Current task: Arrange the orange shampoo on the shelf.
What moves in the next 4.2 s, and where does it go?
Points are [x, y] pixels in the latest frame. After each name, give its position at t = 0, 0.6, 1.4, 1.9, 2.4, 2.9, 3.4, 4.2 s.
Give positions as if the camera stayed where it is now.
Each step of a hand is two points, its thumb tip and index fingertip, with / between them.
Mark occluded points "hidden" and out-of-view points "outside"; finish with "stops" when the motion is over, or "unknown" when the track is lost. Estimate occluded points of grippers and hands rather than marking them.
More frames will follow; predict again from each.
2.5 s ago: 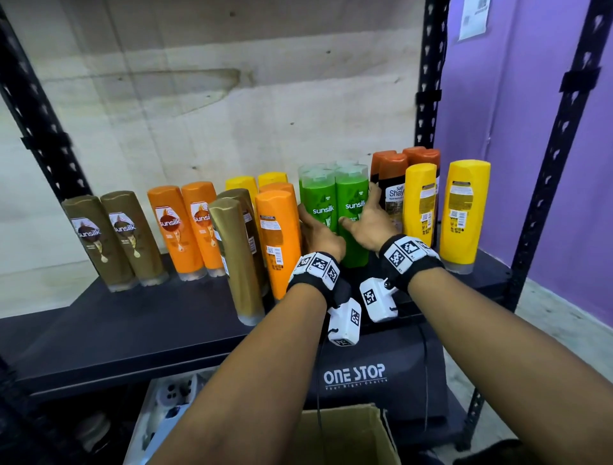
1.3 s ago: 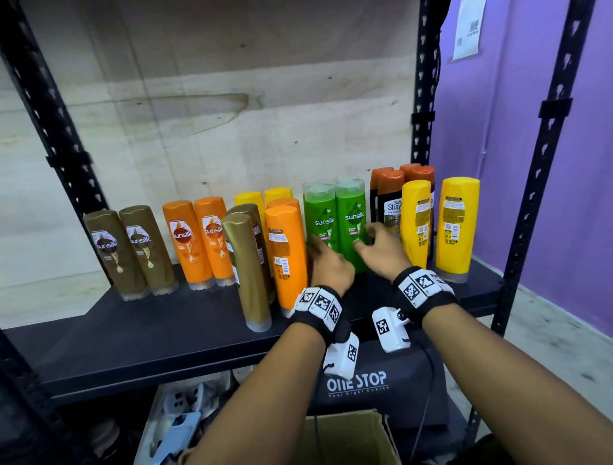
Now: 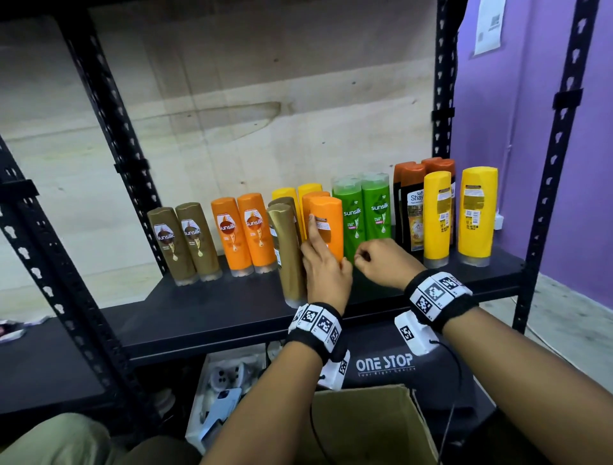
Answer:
orange shampoo bottle: [328, 240] [281, 241] [293, 244] [350, 250] [361, 248] [360, 241] [359, 231] [359, 229]
orange shampoo bottle: [309, 203] [309, 203] [333, 238] [384, 236] [398, 241] [396, 236] [388, 227] [388, 226]
left hand: [344, 261]/[310, 219] [303, 247]/[246, 213] [314, 253]/[263, 214] [370, 259]/[324, 220] [380, 260]/[334, 227] [378, 268]/[351, 254] [375, 257]/[351, 249] [367, 268]/[352, 254]
right hand: [356, 256]/[357, 263] [319, 246]/[334, 216] [329, 247]/[342, 227] [381, 244]/[393, 221] [397, 250]/[409, 226] [395, 246]/[409, 225] [386, 238]/[400, 222] [393, 261]/[405, 245]

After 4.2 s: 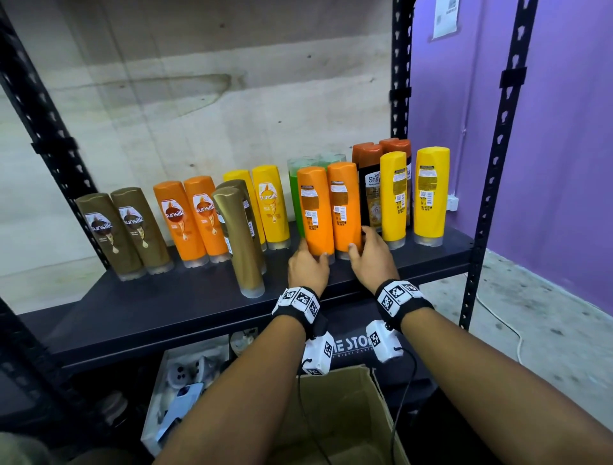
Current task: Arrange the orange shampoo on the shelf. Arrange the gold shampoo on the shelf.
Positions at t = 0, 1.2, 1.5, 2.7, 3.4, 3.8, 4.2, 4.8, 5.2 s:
orange shampoo bottle: [346, 209] [340, 166] stops
gold shampoo bottle: [239, 243] [238, 236] [240, 239] [206, 244] [202, 248] [238, 239] [293, 229] [318, 226] [322, 223]
gold shampoo bottle: [250, 219] [250, 219] [250, 219] [228, 235] [230, 240] [270, 234] [336, 225] [368, 220] [365, 220]
left hand: [326, 252]/[310, 239] [245, 252]/[221, 246] [255, 254]/[220, 233] [223, 254]/[191, 244] [225, 256]/[202, 248] [261, 250]/[238, 237] [315, 239]/[289, 230] [342, 236]/[308, 226] [340, 230]/[304, 216]
right hand: [352, 244]/[363, 228] [279, 256]/[284, 263] [270, 260]/[274, 264] [238, 227]/[258, 217] [241, 231]/[257, 216] [278, 223]/[291, 207] [337, 216]/[346, 202] [362, 213]/[371, 200] [369, 223]/[372, 202]

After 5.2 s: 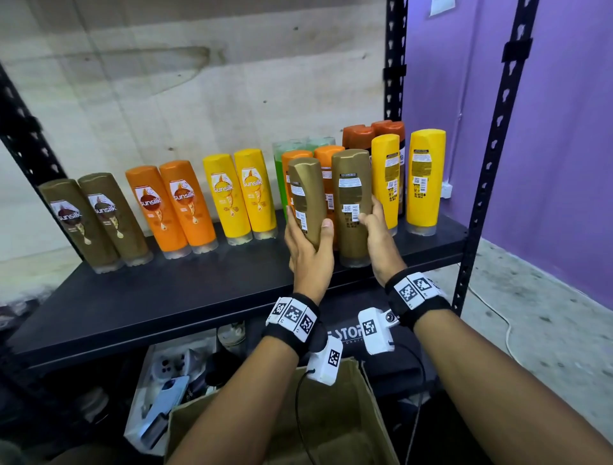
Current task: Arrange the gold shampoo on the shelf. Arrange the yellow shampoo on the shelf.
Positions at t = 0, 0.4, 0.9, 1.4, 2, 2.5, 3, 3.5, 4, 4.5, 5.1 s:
gold shampoo bottle: [353, 208] [344, 204] stops
yellow shampoo bottle: [386, 183] [386, 183] [386, 183] [386, 183] [386, 183] [386, 180] [394, 189] [386, 184] [307, 201] [230, 235] [219, 238]
yellow shampoo bottle: [424, 182] [424, 182] [424, 182] [424, 182] [424, 182] [424, 182] [429, 187] [439, 180] [373, 193] [297, 222] [280, 230]
left hand: [327, 219]/[289, 204] [324, 219]/[293, 204] [327, 254]/[300, 230] [368, 238]/[358, 244] [406, 178]/[383, 158] [404, 167]/[366, 149] [409, 174]/[387, 169] [403, 161]/[384, 150] [324, 174]/[300, 160] [241, 210]/[216, 195] [233, 215]/[207, 202]
right hand: [358, 211]/[362, 189] [348, 220]/[352, 194] [350, 225]/[352, 202] [387, 240]/[388, 245] [438, 185]/[447, 171] [415, 165]/[436, 152] [422, 164]/[433, 165] [438, 142]/[446, 135] [368, 151]/[375, 139] [286, 188]/[293, 179] [268, 203]/[278, 188]

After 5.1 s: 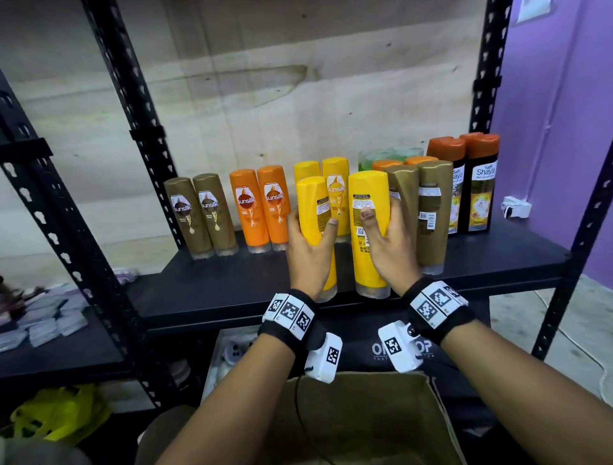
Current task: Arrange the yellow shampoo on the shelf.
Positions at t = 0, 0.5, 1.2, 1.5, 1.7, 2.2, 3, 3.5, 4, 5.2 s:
yellow shampoo bottle: [316, 237] [314, 229] [315, 225] [315, 225] [314, 224] [314, 224] [316, 227] [317, 228] [317, 232] [309, 213]
yellow shampoo bottle: [371, 234] [361, 227] [358, 226] [357, 226] [352, 228] [351, 225] [351, 224] [352, 223] [353, 226] [337, 208]
left hand: [332, 216]/[310, 204] [330, 214]/[312, 201] [329, 227]/[318, 216] [330, 227]/[318, 218] [329, 228]/[318, 218] [330, 227]/[320, 218] [321, 233]/[297, 223] [336, 237]/[313, 232] [334, 246]/[308, 230] [319, 206]/[296, 187]
right hand: [368, 207]/[373, 195] [354, 210]/[369, 191] [349, 227]/[363, 210] [372, 221]/[363, 208] [357, 224]/[354, 210] [338, 237]/[359, 220] [354, 229]/[357, 220] [352, 231]/[358, 223] [343, 226]/[362, 207] [331, 206]/[347, 159]

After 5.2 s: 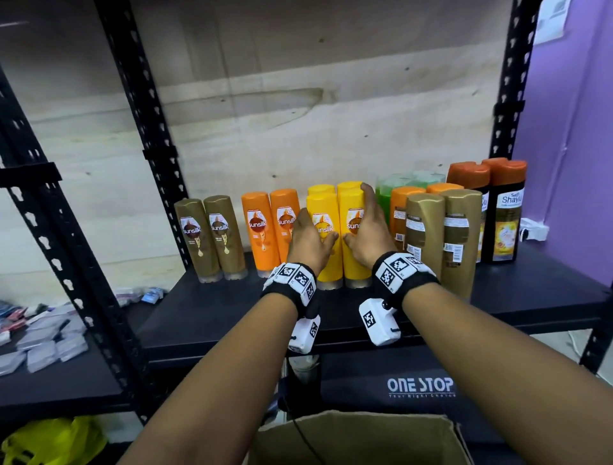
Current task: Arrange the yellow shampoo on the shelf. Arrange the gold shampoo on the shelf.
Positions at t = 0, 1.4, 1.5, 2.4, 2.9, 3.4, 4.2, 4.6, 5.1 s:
gold shampoo bottle: [424, 242] [424, 242] [424, 242] [428, 254] [424, 252] [385, 259] [331, 250] stops
gold shampoo bottle: [460, 244] [460, 244] [460, 244] [460, 244] [459, 250] [423, 252] [369, 248] [364, 243] [364, 245]
yellow shampoo bottle: [325, 240] [325, 234] [319, 194] stops
yellow shampoo bottle: [355, 237] [355, 231] [352, 189] stops
left hand: [335, 232]/[311, 212] [333, 247]/[315, 239] [331, 251]/[317, 248] [435, 256]/[403, 234] [440, 270]/[401, 236] [402, 273]/[366, 245] [348, 264]/[314, 239] [346, 262]/[313, 238] [328, 268]/[320, 268]
right hand: [347, 233]/[365, 184] [352, 241]/[360, 219] [357, 247]/[359, 239] [478, 255]/[490, 252] [451, 259]/[467, 239] [418, 260]/[429, 242] [365, 255]/[378, 242] [361, 251]/[374, 237] [371, 269]/[378, 256]

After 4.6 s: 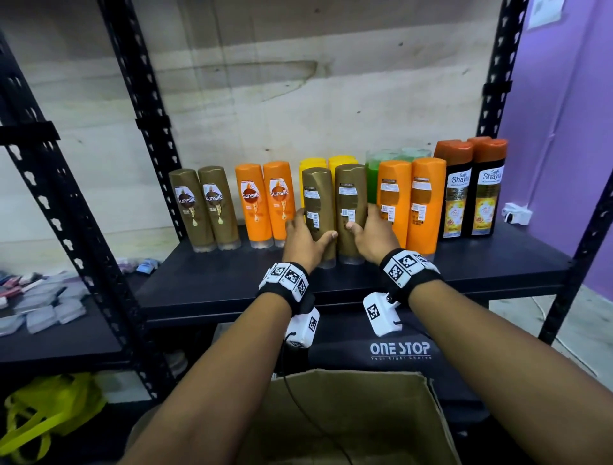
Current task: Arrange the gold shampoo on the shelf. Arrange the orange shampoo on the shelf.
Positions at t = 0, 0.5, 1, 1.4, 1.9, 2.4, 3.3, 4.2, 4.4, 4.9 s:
orange shampoo bottle: [394, 205] [394, 205] [394, 205] [423, 205] [424, 209] [424, 221] [403, 217] [200, 237] [197, 237] [191, 233]
orange shampoo bottle: [425, 209] [425, 209] [425, 209] [431, 209] [435, 211] [450, 217] [441, 221] [296, 226] [277, 232] [259, 231]
left hand: [334, 231]/[304, 209] [317, 236]/[310, 237] [380, 230]/[370, 222] [408, 239]/[374, 207] [407, 251]/[377, 221] [407, 257]/[376, 224] [403, 231]/[366, 216] [272, 239]/[238, 221] [260, 241]/[228, 227] [257, 242]/[231, 231]
right hand: [349, 221]/[362, 209] [357, 238]/[365, 227] [422, 231]/[419, 233] [422, 238]/[437, 217] [423, 241]/[437, 224] [432, 246]/[450, 230] [420, 216]/[438, 203] [286, 221]/[307, 205] [271, 228]/[294, 210] [291, 223]/[286, 212]

